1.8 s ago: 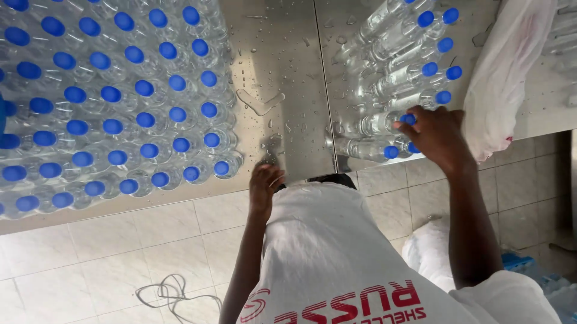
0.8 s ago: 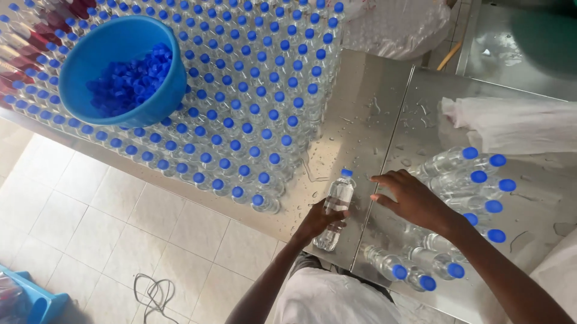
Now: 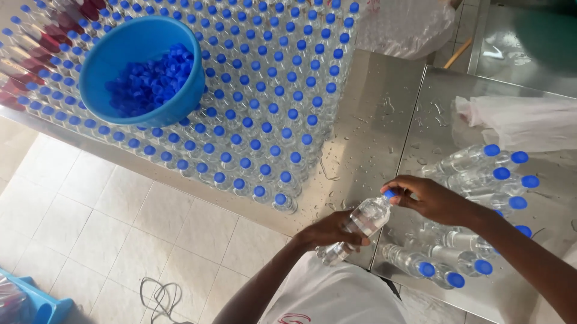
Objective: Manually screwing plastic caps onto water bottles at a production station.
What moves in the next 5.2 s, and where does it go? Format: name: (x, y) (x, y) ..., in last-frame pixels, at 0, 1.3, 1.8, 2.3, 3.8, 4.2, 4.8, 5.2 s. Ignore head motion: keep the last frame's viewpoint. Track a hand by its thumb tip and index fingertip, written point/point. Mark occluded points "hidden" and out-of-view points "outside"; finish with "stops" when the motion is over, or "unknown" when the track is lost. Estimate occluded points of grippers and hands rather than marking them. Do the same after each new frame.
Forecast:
clear water bottle with blue cap: (358, 227) (335, 225) (346, 230) (347, 229) hidden hidden (372, 25) (372, 25)
clear water bottle with blue cap: (460, 161) (460, 161) (460, 161) (460, 161) hidden hidden (421, 178) (364, 204)
left hand: (370, 243)/(371, 226) (334, 242)/(358, 239) (342, 249)/(359, 244) (354, 251)/(361, 234) (325, 210)/(328, 206) (340, 207)/(345, 204) (387, 222)/(383, 187) (377, 207)/(371, 187)
right hand: (391, 200)/(385, 193) (383, 216)/(371, 200) (392, 213)/(390, 197) (390, 197)/(405, 217) unknown

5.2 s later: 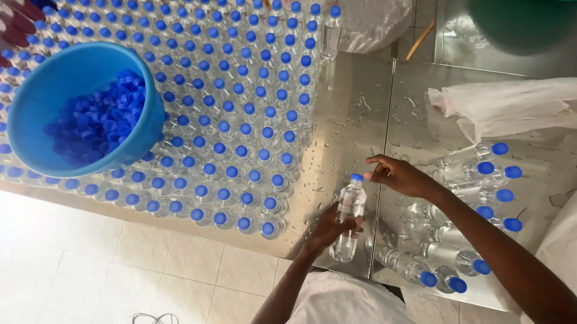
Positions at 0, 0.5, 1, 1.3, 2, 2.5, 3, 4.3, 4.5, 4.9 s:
clear water bottle with blue cap: (348, 218) (339, 222) (352, 235) (353, 248) (343, 185) (338, 76) (328, 46) stops
clear water bottle with blue cap: (469, 157) (469, 157) (469, 157) (469, 157) (469, 157) hidden hidden (466, 153) (468, 151) (406, 166)
left hand: (361, 221)/(352, 199) (357, 237)/(350, 199) (355, 254)/(369, 229) (353, 266)/(368, 252) (349, 210)/(327, 174) (331, 235)/(315, 208) (335, 237)/(324, 215) (358, 242)/(355, 221) (355, 245)/(352, 224) (372, 230)/(360, 192)
right hand: (370, 181)/(365, 166) (361, 193)/(352, 184) (378, 216)/(377, 206) (387, 214)/(396, 224) (352, 173)/(353, 166) (335, 61)/(342, 53) (331, 34)/(332, 23) (481, 145)/(497, 138) (481, 139)/(495, 139) (423, 164)/(420, 150)

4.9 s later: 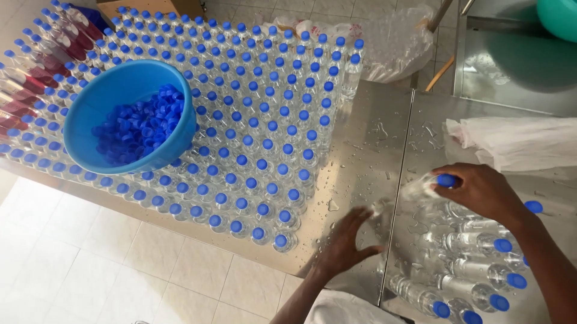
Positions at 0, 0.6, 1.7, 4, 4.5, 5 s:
clear water bottle with blue cap: (417, 191) (351, 221) (368, 246) hidden (346, 96) (346, 96)
clear water bottle with blue cap: (462, 209) (462, 209) (462, 209) (462, 209) (474, 206) (404, 232)
left hand: (382, 253)/(372, 214) (362, 233)/(357, 224) (357, 279)/(366, 247) unknown
right hand: (436, 191)/(433, 177) (397, 203)/(393, 183) (394, 235)/(392, 220) unknown

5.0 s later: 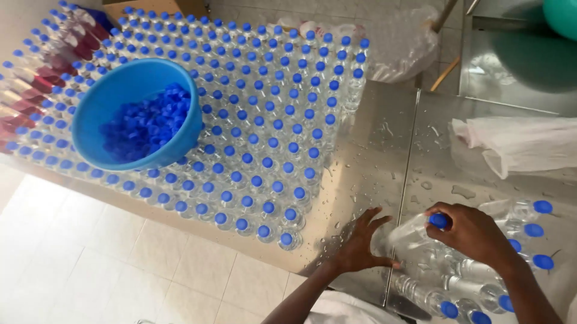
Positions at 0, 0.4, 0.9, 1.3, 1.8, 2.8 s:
clear water bottle with blue cap: (410, 231) (351, 235) (354, 235) (362, 244) (369, 250) (374, 263)
left hand: (395, 267)/(391, 218) (364, 240)/(357, 227) (371, 239)/(360, 224) (368, 260)/(370, 235) (366, 275)/(376, 241) (367, 287)/(382, 267)
right hand: (428, 230)/(429, 217) (386, 212)/(383, 190) (377, 206)/(369, 188) (387, 215)/(378, 209) (407, 212)/(403, 216) (395, 228)/(419, 242)

